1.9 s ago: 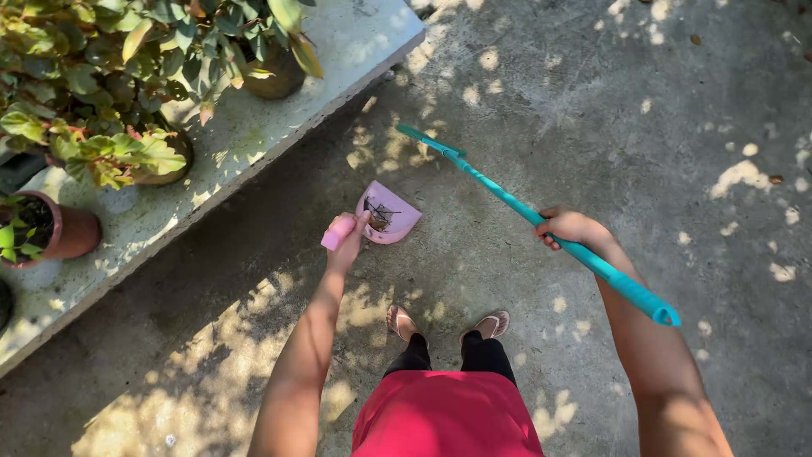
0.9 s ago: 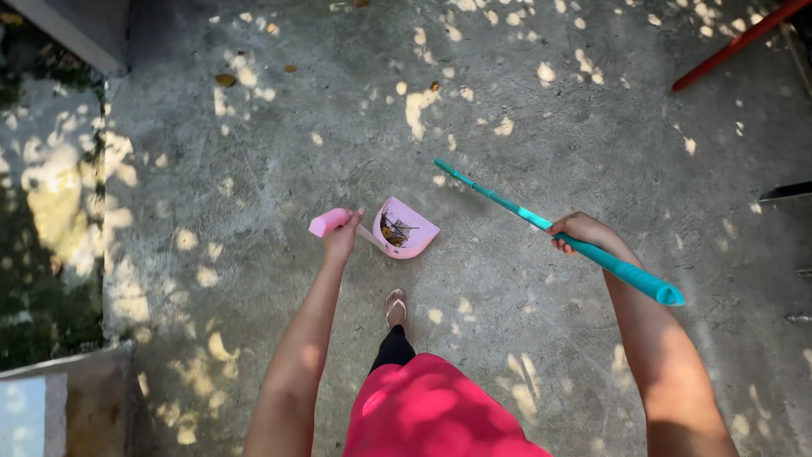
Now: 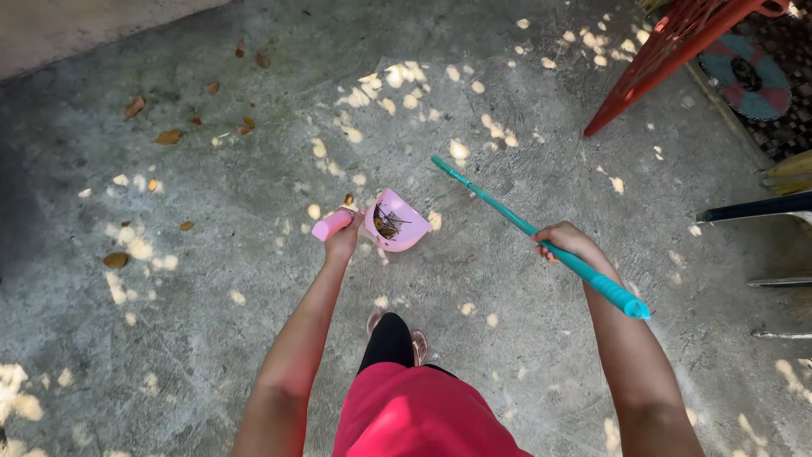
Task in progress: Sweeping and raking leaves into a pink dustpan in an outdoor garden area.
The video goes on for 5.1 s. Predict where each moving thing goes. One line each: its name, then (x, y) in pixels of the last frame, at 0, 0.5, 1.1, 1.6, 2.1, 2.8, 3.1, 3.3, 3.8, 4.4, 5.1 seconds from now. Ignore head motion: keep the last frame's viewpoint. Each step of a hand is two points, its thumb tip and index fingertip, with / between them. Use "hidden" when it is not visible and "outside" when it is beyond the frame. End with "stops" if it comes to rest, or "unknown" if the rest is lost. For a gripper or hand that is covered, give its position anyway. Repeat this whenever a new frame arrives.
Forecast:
pink long-handled dustpan: (396, 222) (423, 113) (442, 56) (438, 22) outside (358, 30) (347, 34) (327, 32) (283, 29) outside outside
teal broom: (518, 222) (534, 122) (509, 104) (545, 24) (479, 33) (425, 49) (446, 3) outside (374, 11) outside outside
left hand: (363, 212)/(355, 221) (398, 100)/(392, 110) (425, 48)/(418, 56) (404, 11)/(397, 24) outside/(369, 5) (327, 32)/(327, 46) (311, 38)/(311, 51) (287, 40)/(288, 54) (250, 25)/(249, 37) outside/(227, 3) outside
right hand: (534, 237)/(534, 244) (543, 143)/(542, 148) (520, 116)/(520, 121) (554, 40)/(551, 44) (496, 43)/(493, 46) (445, 58)/(445, 63) (470, 2)/(463, 6) (438, 14)/(441, 15) (399, 10)/(395, 17) (367, 4)/(373, 7) outside

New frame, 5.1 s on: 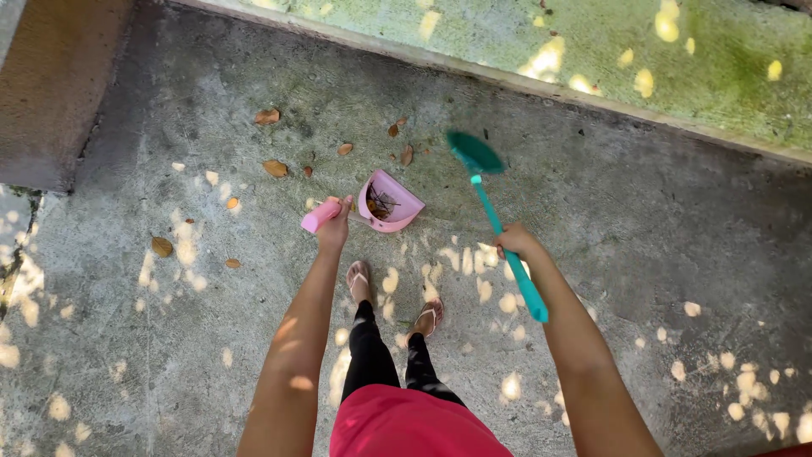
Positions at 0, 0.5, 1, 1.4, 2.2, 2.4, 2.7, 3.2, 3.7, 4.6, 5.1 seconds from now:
pink long-handled dustpan: (388, 203) (359, 159) (342, 128) (339, 128) (319, 127) (321, 125) (358, 115) (401, 124) (409, 122) (417, 131) (361, 106)
teal broom: (492, 218) (496, 166) (496, 160) (480, 150) (427, 158) (428, 164) (482, 153) (506, 172) (498, 166) (536, 157) (463, 118)
left hand: (350, 197)/(345, 209) (311, 150)/(306, 160) (307, 118)/(301, 130) (306, 119)/(299, 131) (289, 116)/(283, 129) (291, 112)/(285, 126) (326, 107)/(325, 110) (386, 104)/(378, 115) (396, 103)/(387, 117) (392, 108)/(387, 119) (305, 102)/(304, 118)
right hand: (494, 243)/(497, 238) (509, 198)/(510, 200) (515, 190)/(514, 188) (470, 170)/(473, 174) (429, 186)/(435, 186) (445, 188)/(442, 182) (485, 183)/(491, 186) (520, 198)/(523, 199) (511, 193)/(516, 196) (558, 187)/(556, 188) (455, 132)/(456, 134)

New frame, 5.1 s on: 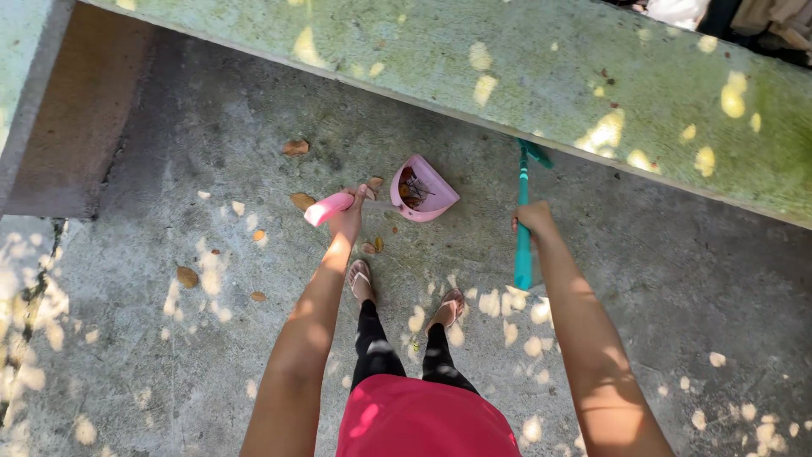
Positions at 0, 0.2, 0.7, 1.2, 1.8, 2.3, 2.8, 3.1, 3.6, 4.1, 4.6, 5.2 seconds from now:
pink long-handled dustpan: (421, 190) (370, 172) (267, 143) (224, 162) (160, 163) (93, 144) (69, 156) (80, 170) (116, 199) (146, 227) (177, 249) (208, 258)
teal broom: (523, 201) (462, 171) (396, 154) (349, 132) (283, 116) (228, 119) (201, 102) (177, 115) (217, 173) (298, 192) (299, 272) (326, 308)
large reddish-brown leaf: (296, 147) (296, 147) (296, 147) (279, 153) (254, 162) (256, 168) (256, 168) (256, 168) (256, 168) (263, 217) (285, 235) (309, 247)
large orange-brown leaf: (302, 201) (302, 201) (302, 201) (302, 201) (302, 201) (302, 201) (302, 201) (302, 201) (302, 201) (302, 201) (182, 248) (214, 258)
small tan leaf: (376, 183) (376, 183) (376, 183) (376, 183) (376, 183) (376, 183) (376, 183) (376, 183) (376, 183) (376, 183) (295, 213) outside
left hand: (365, 188)/(360, 199) (314, 181)/(313, 197) (220, 161)/(229, 171) (171, 186)/(181, 202) (100, 184)/(112, 199) (48, 164)/(60, 182) (40, 167)/(50, 184) (42, 178)/(54, 195) (95, 207)/(99, 221) (113, 239)/(114, 252) (145, 251)/(147, 261) (184, 247)/(180, 258)
right hand: (513, 213)/(514, 216) (453, 178)/(450, 181) (408, 172)/(408, 172) (370, 142)/(372, 144) (295, 123)/(297, 119) (240, 135)/(247, 132) (208, 123)/(212, 121) (180, 118)/(191, 117) (234, 188)/(239, 187) (306, 220)/(315, 214) (313, 305)/(316, 283) (331, 339)/(337, 325)

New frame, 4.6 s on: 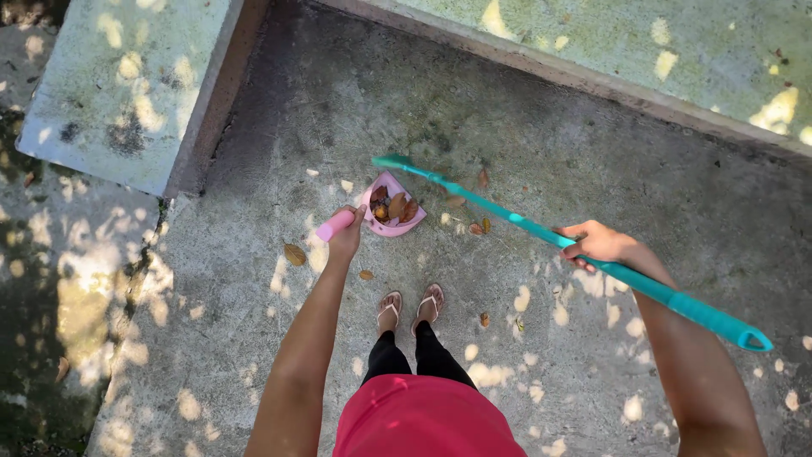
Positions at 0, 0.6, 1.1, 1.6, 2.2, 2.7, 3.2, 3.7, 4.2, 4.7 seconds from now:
pink long-handled dustpan: (391, 207) (419, 217) (420, 219) (423, 222) (425, 224) (426, 235) (425, 259) (425, 273) (424, 288) (412, 275)
teal broom: (533, 228) (531, 269) (527, 250) (566, 269) (546, 288) (495, 301) (560, 317) (519, 371) (508, 345) (525, 327)
large reddish-brown leaf: (409, 211) (430, 223) (431, 223) (432, 226) (431, 224) hidden hidden hidden hidden hidden
large orange-brown leaf: (396, 206) (425, 217) (426, 219) (430, 223) (432, 225) hidden hidden hidden hidden hidden
small tan leaf: (482, 178) (506, 210) (506, 210) (506, 210) hidden hidden hidden hidden hidden hidden
left hand: (365, 208)/(359, 219) (399, 205)/(390, 217) (401, 207)/(391, 217) (401, 209)/(390, 219) (404, 211)/(393, 221) (406, 225)/(392, 231) (400, 240)/(387, 248) (400, 257)/(387, 263) (398, 276)/(387, 284) (382, 256)/(371, 264)
right hand: (563, 258)/(547, 240) (546, 298)/(541, 286) (519, 274)/(522, 277) (568, 303)/(572, 291) (559, 328)/(555, 314) (503, 332)/(499, 320) (546, 337)/(543, 342) (526, 413)/(527, 377) (505, 374)/(507, 373) (514, 357)/(519, 347)

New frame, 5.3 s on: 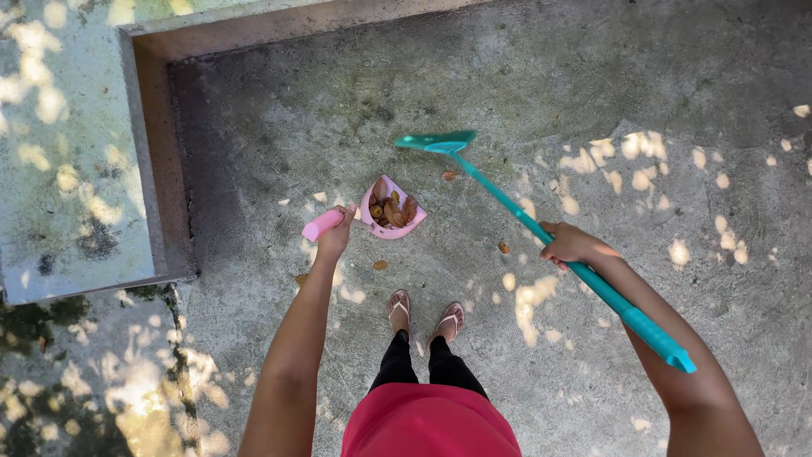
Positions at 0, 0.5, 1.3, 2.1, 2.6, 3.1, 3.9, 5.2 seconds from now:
pink long-handled dustpan: (391, 209) (418, 207) (421, 209) (542, 207) (562, 206) (566, 208) (557, 161) (637, 231)
teal broom: (523, 218) (509, 255) (525, 268) (677, 252) (733, 284) (674, 269) (646, 190) (757, 328)
small pinkish-orange leaf: (449, 175) (419, 220) (418, 219) hidden hidden hidden hidden hidden
left hand: (355, 206)/(349, 221) (401, 193)/(393, 206) (395, 198)/(386, 207) (520, 198)/(510, 203) (544, 186)/(529, 195) (539, 186)/(526, 195) (530, 150)/(514, 166) (604, 215)/(584, 217)
right hand: (543, 257)/(540, 224) (523, 290)/(524, 273) (535, 294)/(529, 282) (660, 273)/(661, 277) (744, 316)/(733, 302) (687, 292)/(675, 278) (637, 213)/(641, 213) (747, 352)/(741, 351)

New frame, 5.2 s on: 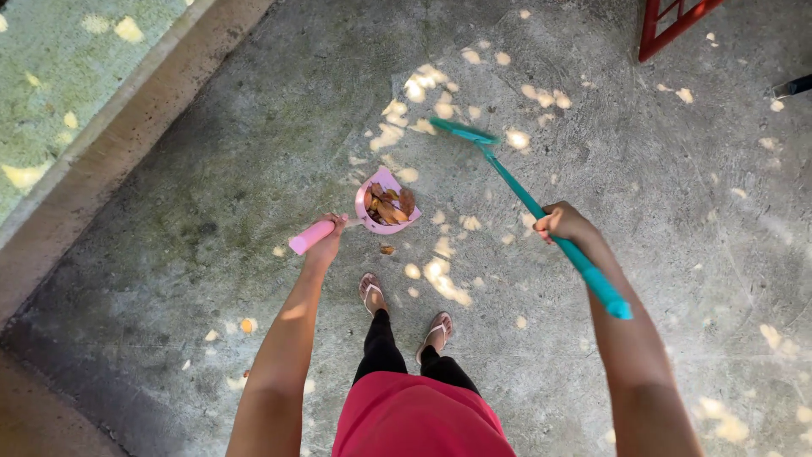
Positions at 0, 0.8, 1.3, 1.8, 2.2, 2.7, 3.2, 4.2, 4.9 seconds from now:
pink long-handled dustpan: (386, 203) (402, 264) (350, 321) (343, 332) (333, 342) (323, 363) (318, 372) (217, 374) (219, 377)
teal broom: (528, 202) (547, 225) (481, 312) (441, 324) (458, 288) (430, 329) (405, 340) (332, 326) (319, 332)
left hand: (347, 215)/(339, 226) (360, 276)/(355, 289) (309, 330)/(304, 346) (315, 340)/(311, 351) (289, 364)/(292, 368) (289, 379)/(291, 389) (289, 386)/(292, 397) (180, 389)/(186, 398) (189, 391)/(196, 400)
right hand: (534, 227)/(534, 227) (552, 251)/(555, 251) (499, 328)/(496, 323) (455, 345)/(459, 342) (479, 308)/(477, 295) (453, 337)/(446, 329) (428, 351)/(431, 348) (354, 335)/(354, 330) (339, 339)/(339, 329)

